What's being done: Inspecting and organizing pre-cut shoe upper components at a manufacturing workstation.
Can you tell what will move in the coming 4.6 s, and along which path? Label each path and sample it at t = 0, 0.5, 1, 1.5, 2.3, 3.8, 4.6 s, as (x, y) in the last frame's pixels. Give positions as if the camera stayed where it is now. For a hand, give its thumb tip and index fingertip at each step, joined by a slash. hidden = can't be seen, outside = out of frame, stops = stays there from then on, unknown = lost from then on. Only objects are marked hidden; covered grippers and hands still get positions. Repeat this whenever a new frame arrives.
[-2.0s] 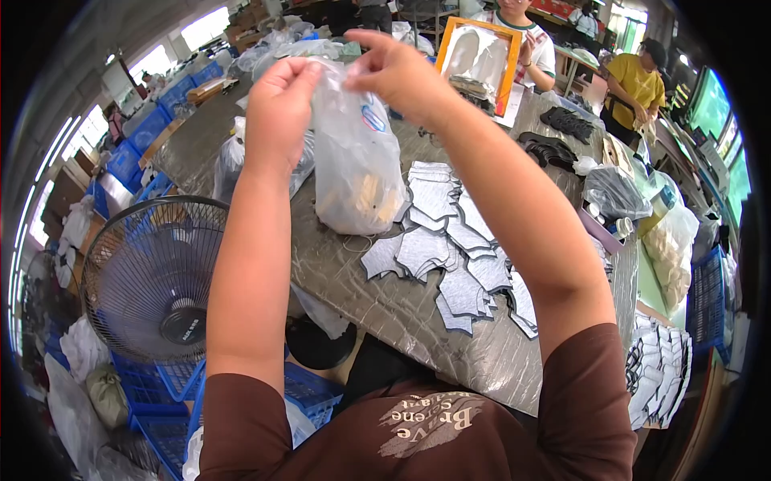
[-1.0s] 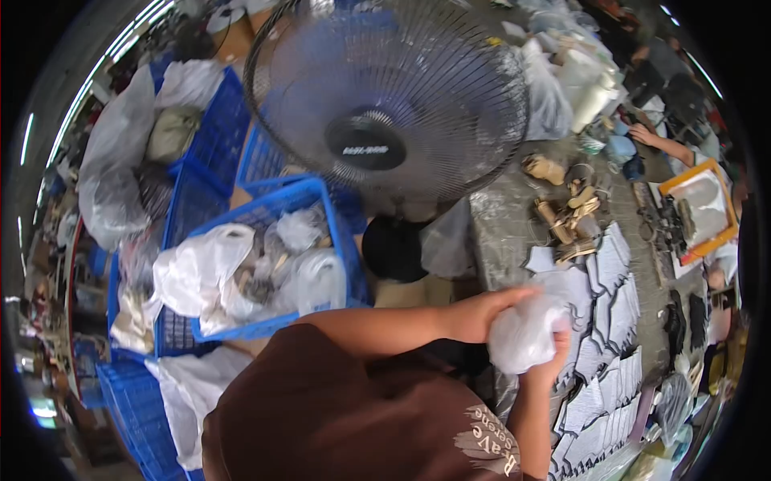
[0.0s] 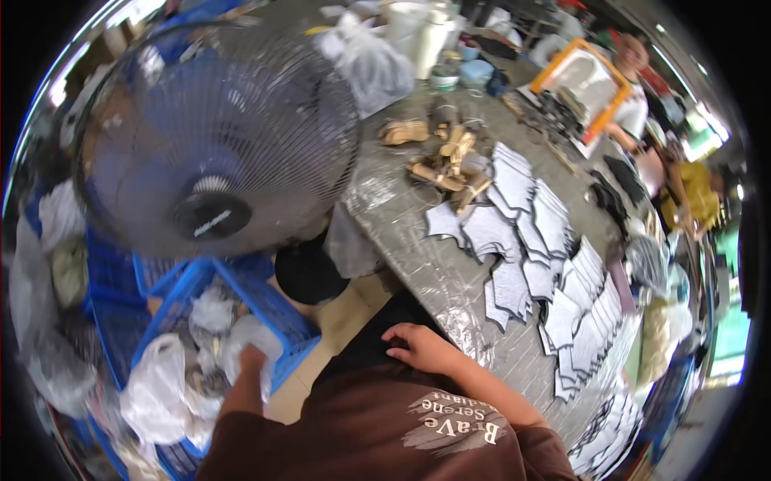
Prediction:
translucent plastic bag: (253, 349) (281, 360) hidden hidden hidden hidden hidden
banded bundle of tan strips: (404, 131) (404, 131) (418, 114) (414, 118) (422, 120) stops
banded bundle of grey strips: hidden hidden hidden hidden (513, 312) (519, 359) (523, 361)
left hand: (255, 350)/(249, 347) (338, 276)/(331, 265) (417, 166)/(418, 144) (429, 173)/(436, 161) (483, 324)/(510, 295) (486, 353)/(493, 337) (500, 355)/(510, 345)
right hand: (388, 354)/(384, 338) (438, 328)/(436, 318) (431, 323)/(427, 308) (445, 323)/(438, 307) (494, 336)/(502, 319) (508, 368)/(516, 359) (500, 363)/(522, 355)

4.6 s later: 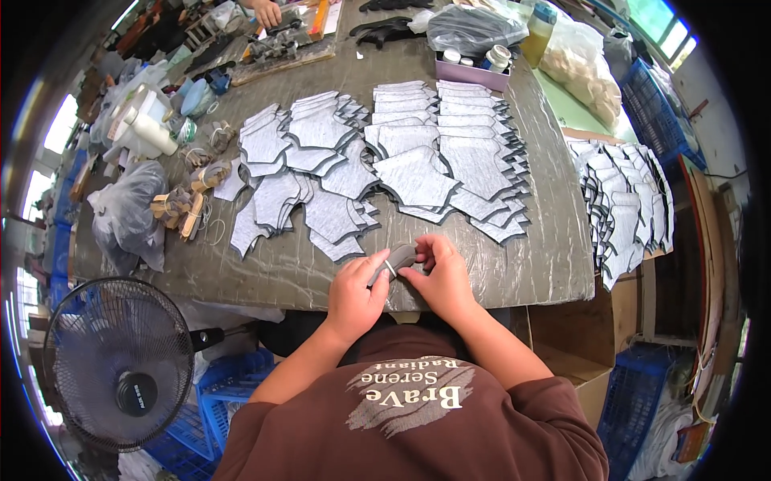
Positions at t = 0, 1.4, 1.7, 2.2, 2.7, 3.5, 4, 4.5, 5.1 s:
banded bundle of grey strips: (392, 266) (396, 273) (398, 273) (407, 269) (408, 265) (221, 252) stops
small loose stack of grey strips: hidden hidden hidden hidden (470, 256) (404, 258) (421, 264) (402, 267) (420, 275)
left hand: (385, 274)/(385, 256) (388, 285)/(392, 264) (391, 285)/(394, 263) (389, 285)/(395, 261) (396, 286)/(399, 263) (376, 267)/(370, 251) (397, 274)/(390, 263) (390, 269)/(383, 257) (406, 285)/(415, 259)
right hand: (405, 273)/(418, 246) (409, 279)/(411, 268) (415, 280)/(417, 268) (428, 281)/(432, 267) (482, 273)/(489, 266) (411, 278)/(411, 275) (425, 260)/(423, 262) (412, 282)/(413, 273) (428, 284)/(425, 255)

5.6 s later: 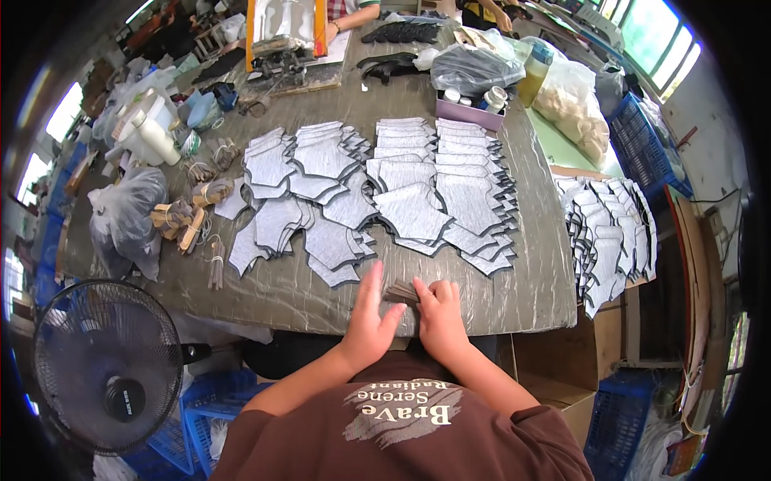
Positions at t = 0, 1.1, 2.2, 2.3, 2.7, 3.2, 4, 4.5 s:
small loose stack of grey strips: (404, 293) (339, 286) hidden hidden (382, 258) (391, 308) (370, 310) (345, 302)
grey fabric shoe piece: (412, 212) (400, 266) (401, 288) (401, 288) (404, 295) (411, 309) stops
grey fabric shoe piece: hidden (410, 214) (388, 207) (385, 209) (392, 231) stops
grey adhesive strip: hidden hidden hidden hidden hidden hidden (417, 328) (392, 295)
row of overlapping grey shoe pieces: (473, 188) (473, 188) (444, 188) stops
row of overlapping grey shoe pieces: (404, 154) (404, 154) (386, 160) stops
left hand: (395, 307)/(382, 270) (346, 268)/(351, 254) (382, 259)/(393, 240) (377, 261)/(389, 243) (380, 271)/(392, 252) (398, 320)/(402, 294) (386, 311)/(386, 300) (364, 302)/(362, 301)
right hand: (421, 309)/(415, 280) (432, 303)/(426, 293) (455, 181)/(464, 161) (452, 184)/(461, 162) (429, 293)/(427, 264) (418, 322)/(420, 310) (424, 309)/(421, 313) (448, 297)/(451, 294)

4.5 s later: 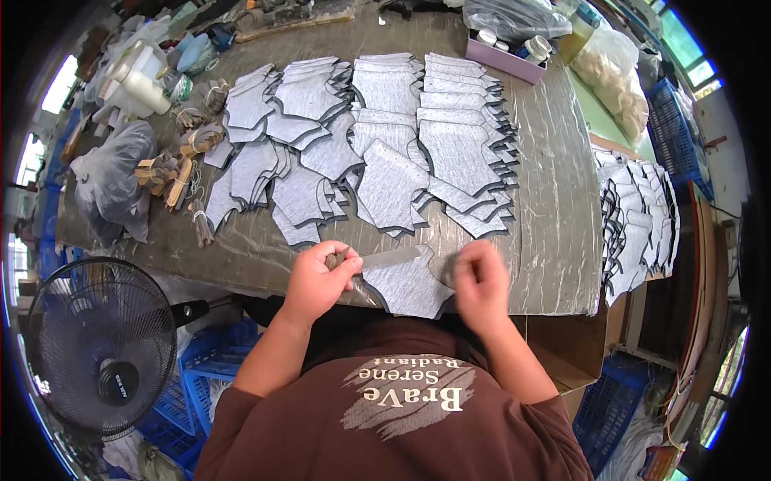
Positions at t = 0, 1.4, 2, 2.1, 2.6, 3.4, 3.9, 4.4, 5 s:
small loose stack of grey strips: (336, 261) (368, 263) (375, 304) (344, 301) (394, 283) (388, 278) (390, 284) (349, 241) (353, 239)
grey fabric shoe piece: (407, 286) (431, 285) (533, 247) stops
grey fabric shoe piece: (390, 188) (390, 188) (388, 190) (379, 230) (395, 253) (395, 253) (395, 253) (394, 278) (392, 278)
grey adhesive strip: (390, 257) (429, 263) (530, 227) stops
grey adhesive strip: hidden hidden hidden hidden hidden hidden (404, 315) (393, 249) (393, 248)
left hand: (358, 262)/(356, 262) (385, 261)/(384, 261) (385, 314)/(404, 284) (363, 299)/(376, 265) (401, 301)/(408, 265) (397, 291)/(401, 261) (391, 290)/(392, 273) (362, 246)/(359, 250) (366, 247)/(361, 250)
right hand: (455, 267)/(459, 264) (451, 270)/(459, 248) (397, 246)/(393, 217) (410, 283)/(401, 261) (415, 285)/(416, 285) (406, 279)/(406, 279) (406, 281)/(406, 283) (422, 279)/(425, 272) (419, 285)/(420, 276)

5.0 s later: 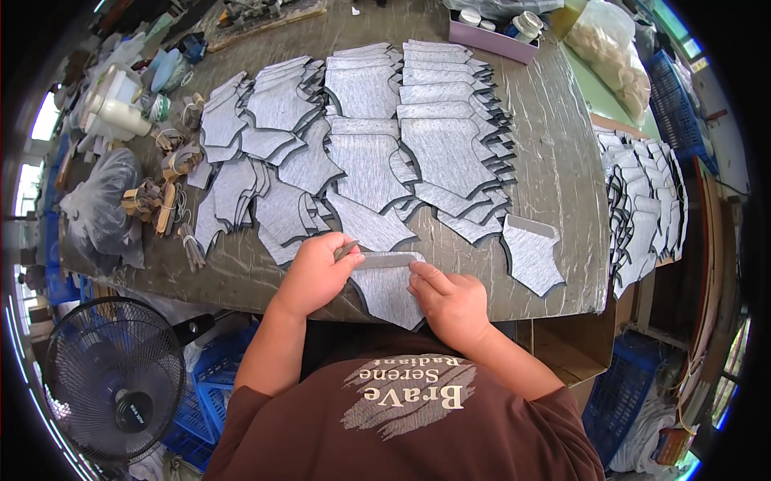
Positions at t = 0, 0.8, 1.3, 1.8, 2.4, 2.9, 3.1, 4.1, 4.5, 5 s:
small loose stack of grey strips: (345, 251) (359, 278) (370, 297) (382, 297) (378, 290) (374, 299) (379, 292) (325, 249) (336, 229) (336, 220)
grey fabric shoe piece: (388, 290) (482, 275) (522, 275) stops
grey fabric shoe piece: (367, 168) (366, 169) (386, 240) (386, 240) (386, 240) (386, 240) (386, 240) (386, 240) (386, 258) (382, 258)
grey fabric shoe piece: (370, 225) (386, 232) (400, 313) stops
grey adhesive strip: (385, 261) (483, 244) (522, 240) stops
left hand: (359, 258)/(354, 261) (372, 238)/(370, 219) (387, 314)/(381, 267) (406, 317)/(397, 253) (410, 321)/(397, 247) (383, 309)/(395, 251) (405, 321)/(392, 245) (346, 229)/(343, 233) (357, 219)/(353, 224) (355, 220)/(350, 225)
right hand: (417, 292)/(417, 284) (499, 256)/(500, 238) (411, 289)/(407, 282) (391, 294)/(394, 299) (389, 284)/(389, 289) (390, 285)/(388, 288) (394, 284)/(394, 285) (445, 248)/(450, 245) (413, 274)/(408, 262) (414, 280)/(409, 261)

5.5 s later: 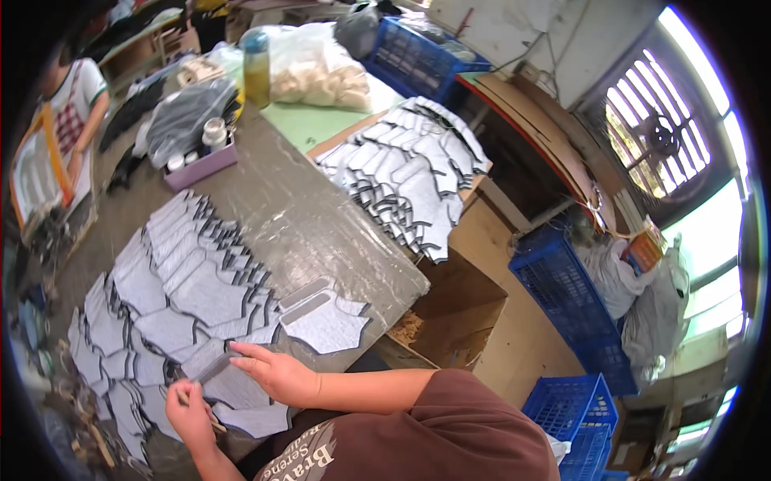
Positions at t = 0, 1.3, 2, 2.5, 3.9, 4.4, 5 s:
small loose stack of grey strips: (202, 411) hidden (240, 417) (208, 406) (204, 404) (212, 407) (223, 411)
grey fabric shoe piece: (231, 381) (315, 310) stops
grey fabric shoe piece: (202, 358) (202, 358) (202, 358) (202, 358) (240, 382) (241, 382) (252, 369)
grey adhesive strip: (214, 368) (296, 288) stops
grey adhesive strip: hidden hidden hidden (234, 388) (223, 364) (223, 363) (231, 353)
left hand: (194, 388)/(189, 391) (231, 395)/(219, 367) (209, 387)/(224, 376) (227, 402)/(218, 402) (205, 377)/(206, 376) (208, 376)/(206, 376) (211, 375)/(206, 377)
right hand: (252, 377)/(235, 362) (240, 398)/(239, 393) (234, 396)/(239, 398) (241, 368)/(242, 370) (266, 375)/(252, 368) (271, 376)/(252, 366) (264, 356)/(254, 331)

